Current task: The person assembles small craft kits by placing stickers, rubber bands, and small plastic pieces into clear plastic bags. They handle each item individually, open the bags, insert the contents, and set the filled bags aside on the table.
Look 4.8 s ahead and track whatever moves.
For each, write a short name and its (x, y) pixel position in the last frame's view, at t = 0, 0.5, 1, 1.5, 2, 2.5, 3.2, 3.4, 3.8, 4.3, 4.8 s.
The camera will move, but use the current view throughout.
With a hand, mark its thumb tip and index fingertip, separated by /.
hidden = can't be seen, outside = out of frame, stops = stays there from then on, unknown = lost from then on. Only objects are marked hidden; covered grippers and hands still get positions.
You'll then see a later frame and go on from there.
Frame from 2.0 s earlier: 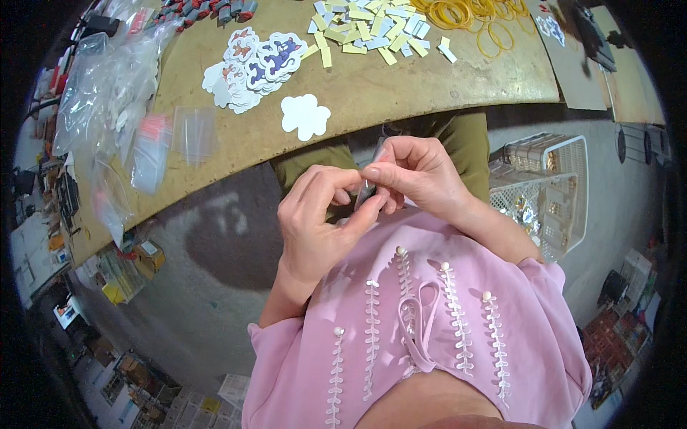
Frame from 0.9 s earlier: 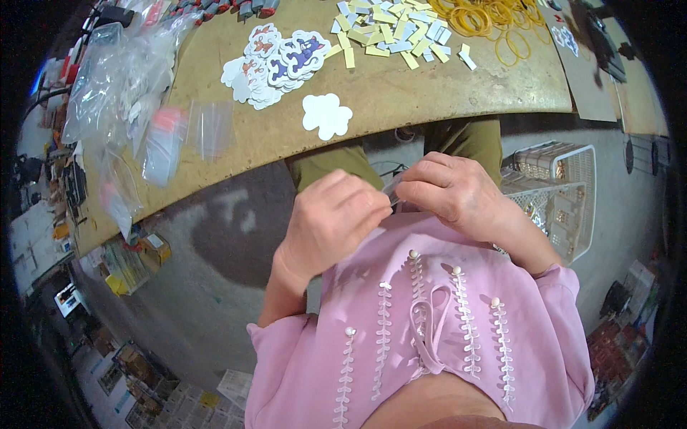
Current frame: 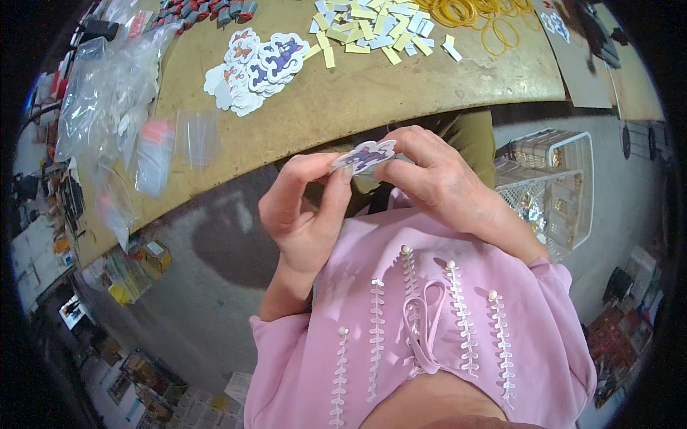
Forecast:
small clear zip bag: (367, 180) (364, 181) (360, 181) (357, 182) (356, 181) (368, 204) (363, 187) (364, 182) (365, 163) (359, 156) (358, 163)
purple cat sticker with white back: (365, 157) (370, 177) (363, 182) (358, 186) (355, 190) (359, 189) (363, 188) (363, 183) (365, 164) hidden hidden
small brown mouse sticker: hidden hidden hidden hidden hidden hidden hidden hidden (234, 108) (345, 174) (363, 170)
left hand: (341, 170)/(333, 160) (357, 185)/(359, 175) (349, 193)/(352, 179) (351, 200)/(343, 182) (349, 194)/(340, 189) (357, 206)/(351, 202) (243, 107)/(238, 93) (225, 99)/(219, 84) (231, 110)/(225, 95) (332, 188)/(341, 163) (349, 179)/(353, 172)
right hand: (398, 187)/(383, 171) (388, 201)/(373, 188) (386, 205)/(368, 191) (382, 200)/(371, 187) (382, 205)/(376, 191) (386, 212)/(376, 201) (392, 205)/(383, 195) (392, 198)/(382, 186) (393, 186)/(380, 170) (389, 191)/(379, 173) (379, 200)/(370, 183)

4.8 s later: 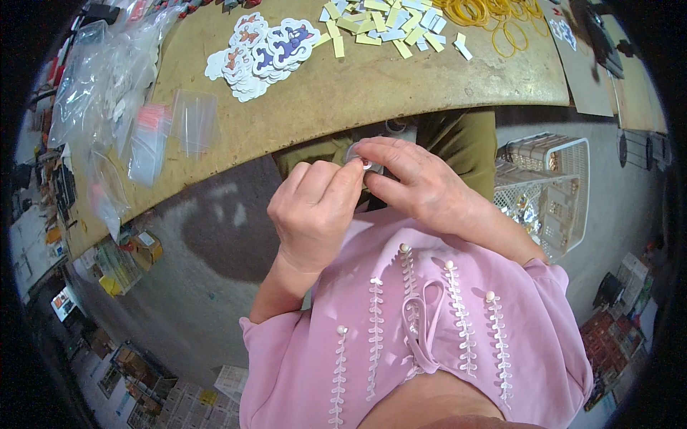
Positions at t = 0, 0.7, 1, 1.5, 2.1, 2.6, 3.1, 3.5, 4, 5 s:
small clear zip bag: (361, 157) (364, 160) (369, 159) (383, 153) (401, 137) (405, 142) (403, 142) (399, 158) (394, 162) (414, 158)
grey and red plastic piece: hidden hidden hidden hidden (202, 27) (405, 143) (398, 138) (398, 158) (398, 161) hidden
left hand: (351, 174)/(356, 166) (353, 170)/(355, 165) (357, 172)/(356, 160) (268, 79)/(266, 67) (205, 27)/(204, 13) (385, 153)/(401, 133) (385, 152)/(383, 138) (383, 169)/(381, 160) (391, 172)/(382, 155) outside
right hand: (381, 195)/(373, 178) (380, 193)/(375, 178) (389, 189)/(382, 172) (407, 179)/(396, 162) (427, 166)/(420, 149) (413, 169)/(410, 153) (414, 171)/(421, 157) (414, 190)/(415, 175) (409, 190)/(408, 177) (431, 181)/(430, 170)

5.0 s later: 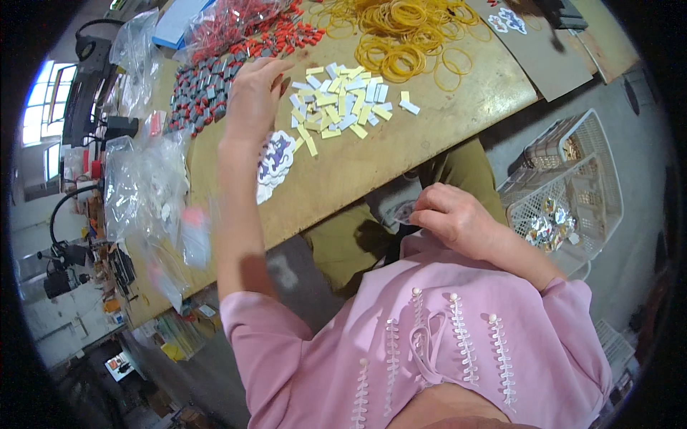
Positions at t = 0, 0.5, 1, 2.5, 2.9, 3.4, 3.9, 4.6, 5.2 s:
small clear zip bag: (405, 213) (411, 196) (409, 199) (413, 201) (411, 200) (409, 213) (404, 212) (384, 210) (387, 217)
small red plastic piece: hidden (289, 78) (411, 188) hidden hidden hidden hidden hidden hidden
bunch of yellow rubber bands: hidden hidden hidden (387, 76) (415, 153) (407, 176) (395, 186) (378, 172) (392, 219)
left hand: (280, 79)/(287, 65) (288, 76)/(289, 70) (382, 183)/(391, 176) (372, 66)/(375, 66) (388, 143)/(404, 146) (382, 165)/(403, 171) (387, 193)/(388, 180) (365, 189)/(365, 177) (384, 241)/(378, 237)
right hand: (426, 229)/(421, 220) (433, 213)/(428, 200) (430, 212)/(423, 205) (428, 241)/(429, 214) (432, 227)/(429, 214) (425, 238)/(425, 218) (426, 221)/(418, 215) (418, 226)/(407, 216) (409, 236)/(392, 228)

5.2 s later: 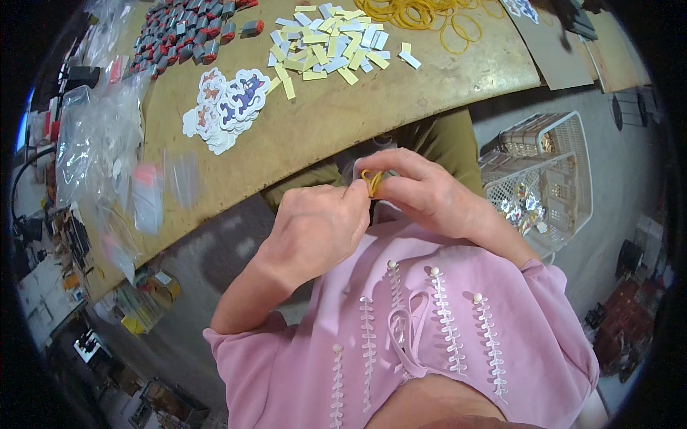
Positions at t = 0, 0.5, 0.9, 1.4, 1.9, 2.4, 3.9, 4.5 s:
bunch of yellow rubber bands: (371, 181) (369, 179) (365, 180) (360, 182) (361, 192) (370, 186) hidden hidden
small clear zip bag: hidden hidden hidden hidden hidden hidden (188, 165) (315, 200)
left hand: (362, 205)/(354, 201) (355, 213)/(355, 177) (358, 207)/(360, 191) (360, 197)/(352, 171) (346, 180)/(348, 177) (341, 179)/(350, 174) (170, 164)/(169, 169) (279, 185)/(292, 187)
right hand: (389, 202)/(372, 191) (384, 198)/(377, 185) (380, 207)/(376, 200) (382, 193)/(379, 187) (382, 179)/(374, 168) (389, 160)/(385, 157) (462, 183)/(459, 179) (320, 181)/(315, 187)

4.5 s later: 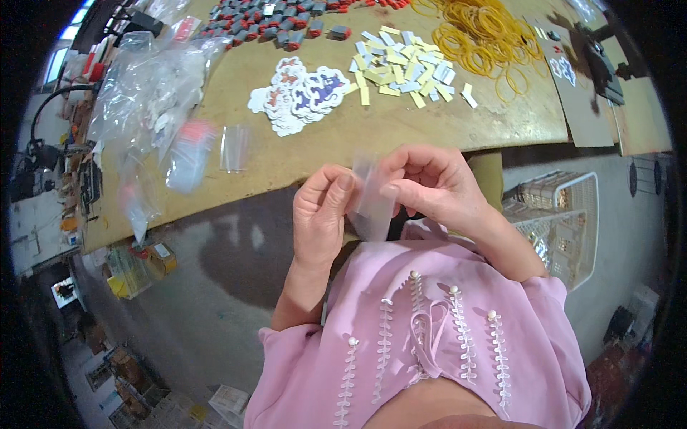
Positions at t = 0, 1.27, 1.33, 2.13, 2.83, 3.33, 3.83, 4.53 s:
small clear zip bag: (371, 197) (401, 186) (401, 191) (393, 221) (395, 219) (397, 209) (393, 204) (390, 210)
purple cat sticker with white back: hidden hidden hidden hidden (309, 105) (327, 95) (398, 181) (392, 182)
purple cat sticker: hidden hidden hidden hidden hidden (325, 103) (351, 135) (351, 135)
left hand: (342, 177)/(351, 182) (386, 191)/(386, 186) (390, 197)/(393, 192) (335, 123)/(335, 98) (324, 114)/(315, 95) (307, 101)/(308, 91) (378, 192)/(377, 181) (375, 191)/(374, 180)
right hand: (384, 180)/(375, 186) (403, 192)/(411, 206) (405, 189)/(412, 205) (420, 227)/(410, 217) (421, 224)/(412, 215) (422, 217)/(413, 205) (413, 209)/(402, 193) (405, 206)/(401, 196)

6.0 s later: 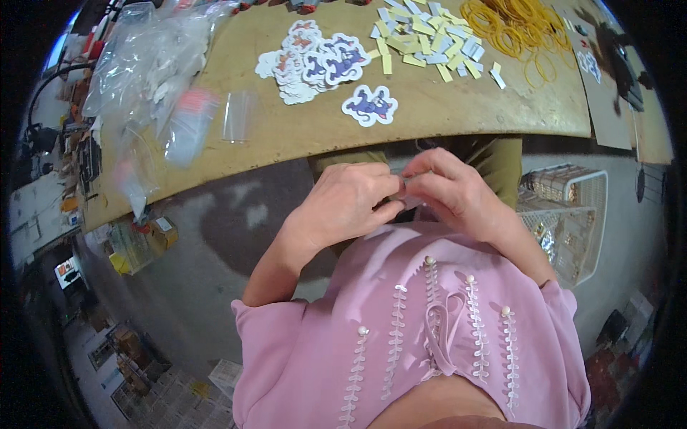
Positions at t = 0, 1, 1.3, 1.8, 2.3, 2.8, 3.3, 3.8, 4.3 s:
small clear zip bag: (408, 195) (402, 191) (405, 190) (404, 186) (403, 187) (403, 187) (411, 168) (412, 182) (412, 180)
purple cat sticker with white back: (409, 198) (402, 195) (406, 195) (405, 191) (404, 192) (403, 191) (410, 171) (411, 177) (412, 183)
small brown mouse sticker: hidden (279, 71) (276, 76) (283, 75) (283, 79) (278, 77) (264, 82) (411, 182) hidden
left hand: (396, 201)/(392, 191) (287, 83)/(278, 65) (283, 85)/(274, 69) (266, 84)/(267, 72) (274, 88)/(273, 76) (269, 83)/(269, 78) (265, 93)/(264, 83) (393, 189)/(399, 174) (358, 144)/(360, 135)
right hand: (419, 196)/(412, 187) (424, 194)/(419, 186) (425, 196)/(422, 186) (431, 196)/(422, 185) (430, 196)/(421, 186) (428, 197)/(419, 186) (432, 196)/(427, 179) (415, 206)/(412, 188) (430, 200)/(424, 182)

